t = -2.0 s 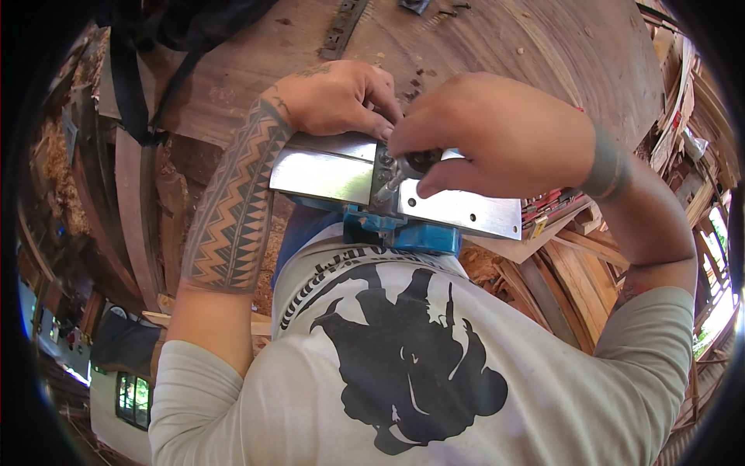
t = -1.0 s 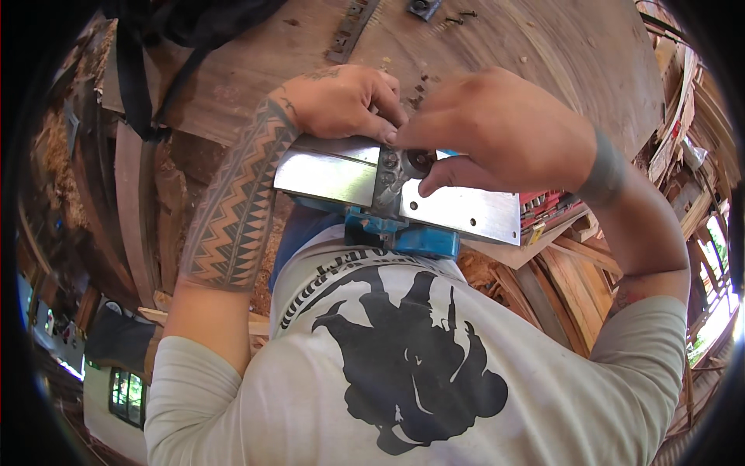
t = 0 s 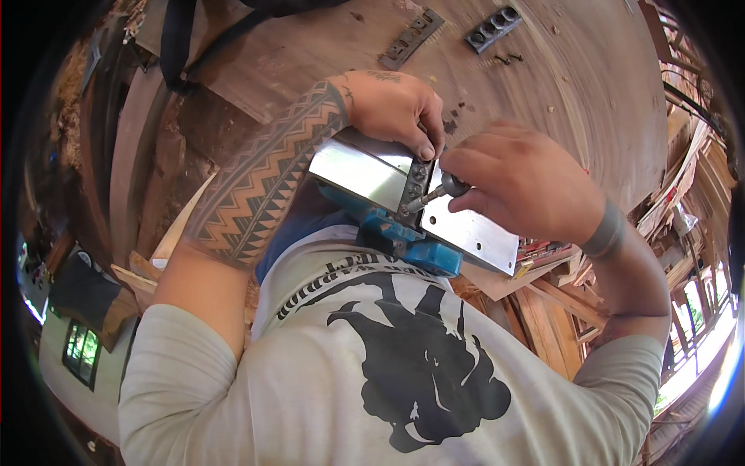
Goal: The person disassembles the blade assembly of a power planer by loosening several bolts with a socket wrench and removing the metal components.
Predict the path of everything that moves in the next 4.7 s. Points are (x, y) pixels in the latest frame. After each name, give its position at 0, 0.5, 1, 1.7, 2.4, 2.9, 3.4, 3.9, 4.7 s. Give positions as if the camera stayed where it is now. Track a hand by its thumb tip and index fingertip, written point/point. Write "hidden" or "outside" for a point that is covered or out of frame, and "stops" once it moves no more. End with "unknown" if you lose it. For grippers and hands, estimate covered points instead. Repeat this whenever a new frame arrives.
ratchet socket wrench with red and black handle: (452, 184) (451, 176) (450, 179) (450, 179) (453, 187) (445, 184) (446, 175) (451, 191) (437, 175)
right hand: (450, 209)/(454, 169) (436, 202)/(463, 179) (435, 211)/(458, 178) (438, 212)/(467, 181) (450, 217)/(453, 176) (442, 202)/(455, 172) (430, 209)/(450, 176) (449, 222)/(451, 182) (429, 204)/(449, 175)

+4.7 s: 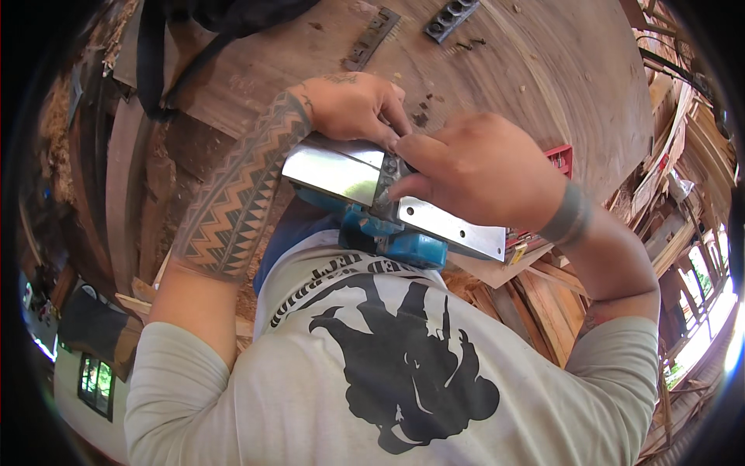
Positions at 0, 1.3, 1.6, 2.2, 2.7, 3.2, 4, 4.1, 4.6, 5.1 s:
ratchet socket wrench with red and black handle: (407, 169) (426, 170) (426, 163) (502, 129) (458, 144) (447, 140) (468, 176) (465, 177) (464, 185) (423, 152)
blue power planer: (390, 209) (392, 209) (391, 209) (398, 182) (403, 173) (404, 168) (410, 176) (411, 178) (410, 176) (407, 173)
left hand: (392, 149)/(403, 139) (402, 150)/(408, 140) (395, 145)/(400, 135) (399, 129)/(404, 125) (405, 124)/(409, 118) (407, 122)/(403, 115) (403, 130)/(411, 119) stops
right hand: (403, 199)/(420, 167) (427, 194)/(418, 156) (429, 179)/(414, 134) (485, 130)/(483, 131) (440, 147)/(449, 142) (420, 152)/(445, 124) (443, 146)/(425, 123) (444, 147)/(425, 125) (443, 153)/(446, 154) (405, 148)/(436, 170)

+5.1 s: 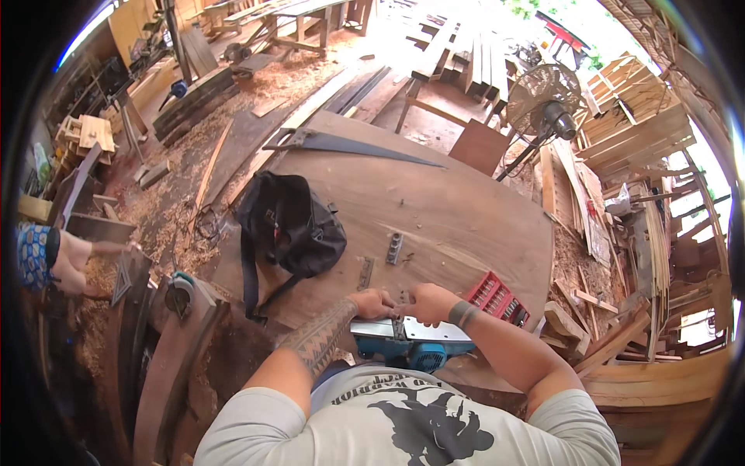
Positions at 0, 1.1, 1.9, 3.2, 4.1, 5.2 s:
ratchet socket wrench with red and black handle: (407, 310) (436, 302) (437, 323) (431, 322) (414, 307) (432, 314)
left hand: (398, 317)/(398, 313) (373, 318)/(379, 312) (398, 315)/(395, 313) stops
right hand: (398, 309)/(418, 318) (383, 316)/(388, 312) (411, 322)/(412, 312) (413, 323)/(421, 313) (415, 319)/(413, 309) (411, 321)/(413, 309)

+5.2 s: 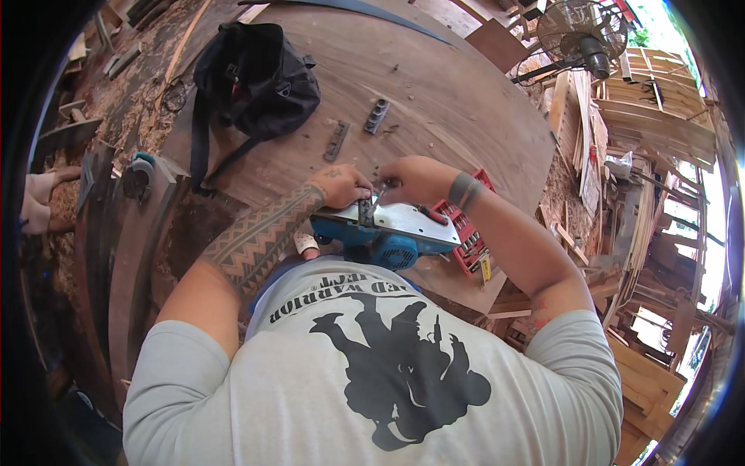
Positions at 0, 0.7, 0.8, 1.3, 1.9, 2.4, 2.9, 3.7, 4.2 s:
ratchet socket wrench with red and black handle: (410, 200) (395, 189) (391, 188) (425, 155) (428, 194) stops
left hand: (367, 194)/(368, 191) (372, 197)/(373, 192) (372, 197)/(374, 192) (363, 219)/(369, 215) (357, 218)/(359, 212) (342, 209)/(348, 206) (344, 203)/(340, 198) (359, 211)/(358, 207) (366, 212)/(369, 207)
right hand: (383, 205)/(387, 190) (401, 199)/(391, 188) (403, 193)/(386, 184) (417, 169)/(415, 161) (374, 215)/(374, 203) (354, 221)/(367, 206) (349, 217)/(362, 200) (361, 223)/(369, 202) (369, 223)/(376, 203)

